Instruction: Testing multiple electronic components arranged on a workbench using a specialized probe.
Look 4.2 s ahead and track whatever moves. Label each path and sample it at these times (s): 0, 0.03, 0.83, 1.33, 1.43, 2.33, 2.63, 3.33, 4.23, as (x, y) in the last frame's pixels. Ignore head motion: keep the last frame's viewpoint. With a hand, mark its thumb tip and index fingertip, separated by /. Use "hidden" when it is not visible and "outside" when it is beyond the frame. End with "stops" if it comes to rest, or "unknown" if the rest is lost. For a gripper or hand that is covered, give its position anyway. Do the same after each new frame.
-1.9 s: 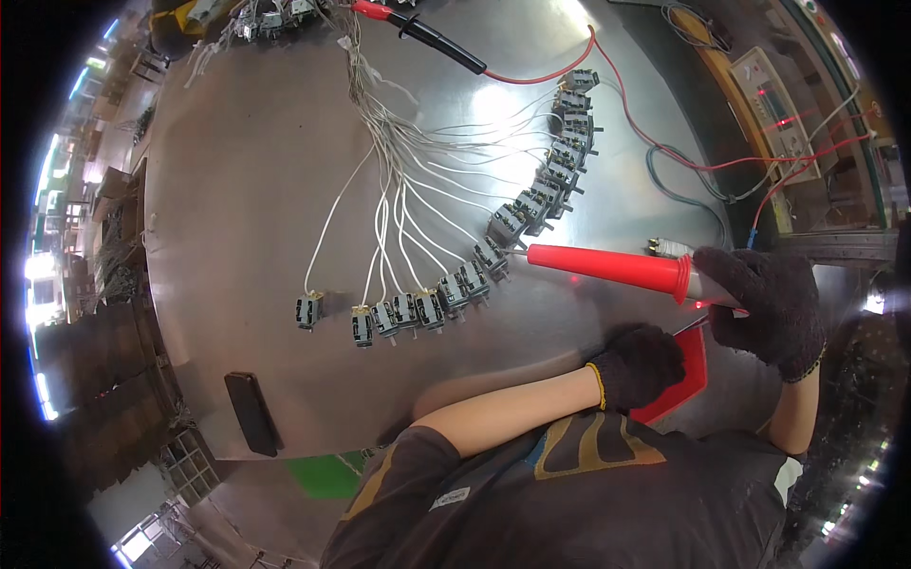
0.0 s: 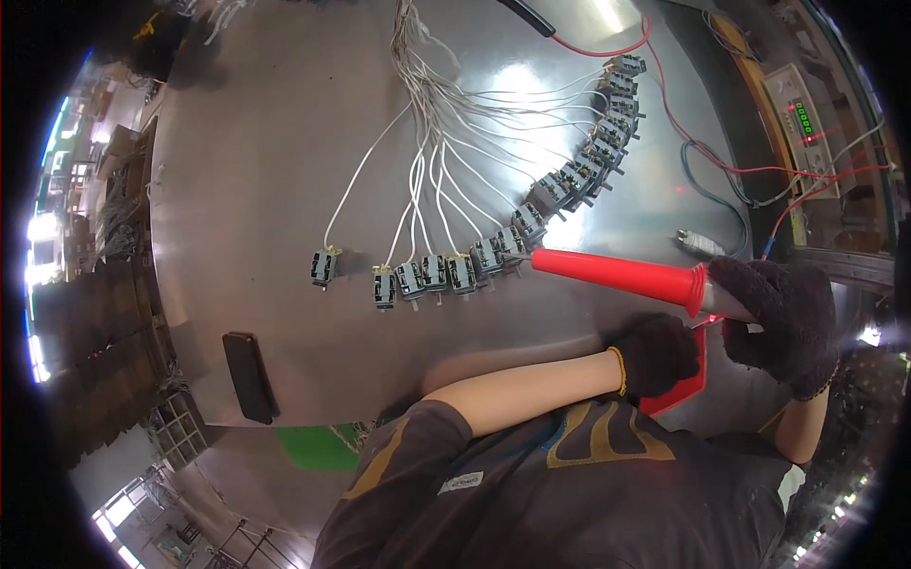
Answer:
red test probe with grey handle: (652, 280) (651, 280) (653, 276) (652, 277) (650, 278) (630, 292) (636, 293) (623, 285) (619, 279)
right hand: (736, 328)/(717, 264) (735, 328)/(717, 263) (751, 320)/(721, 255) (749, 323)/(717, 254) (748, 323)/(716, 254) (725, 341)/(698, 269) (726, 333)/(700, 267) (728, 332)/(696, 260) (752, 334)/(702, 252)

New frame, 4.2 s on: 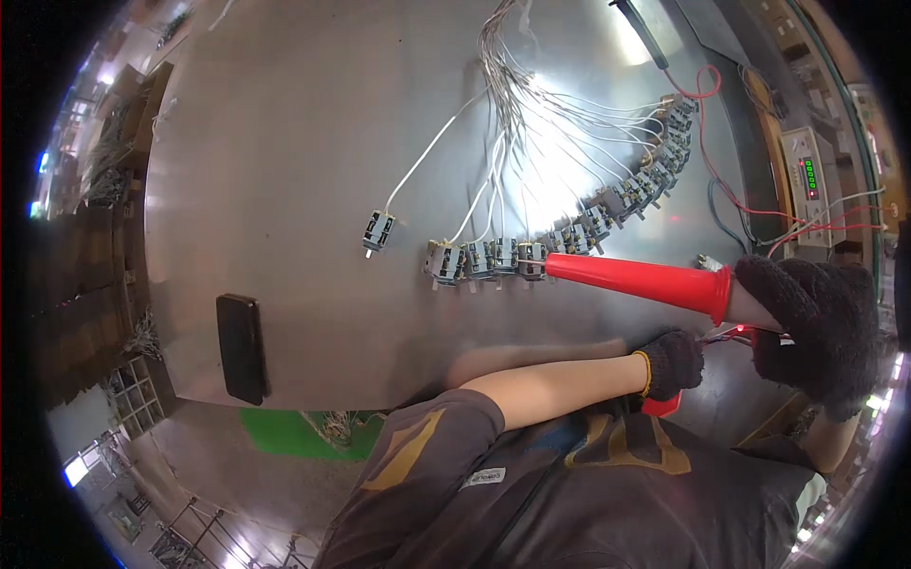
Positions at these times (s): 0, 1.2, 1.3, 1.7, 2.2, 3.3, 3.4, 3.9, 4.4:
red test probe with grey handle: (675, 286) (664, 290) (663, 290) (655, 287) (642, 284) (623, 292) (626, 291) (619, 292) (621, 284)

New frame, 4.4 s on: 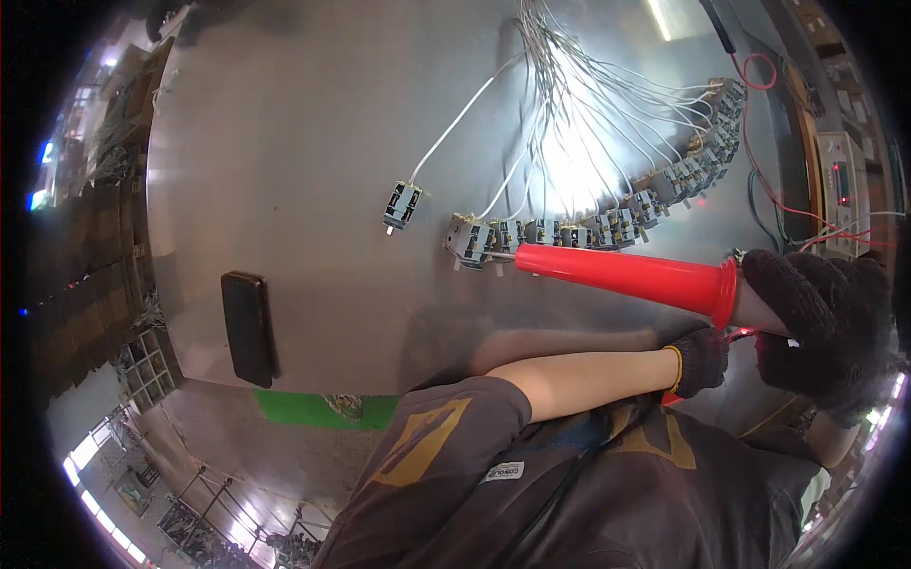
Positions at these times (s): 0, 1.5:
red test probe with grey handle: (670, 283) (606, 224)
right hand: (753, 317)/(722, 225) (740, 282)/(699, 198)

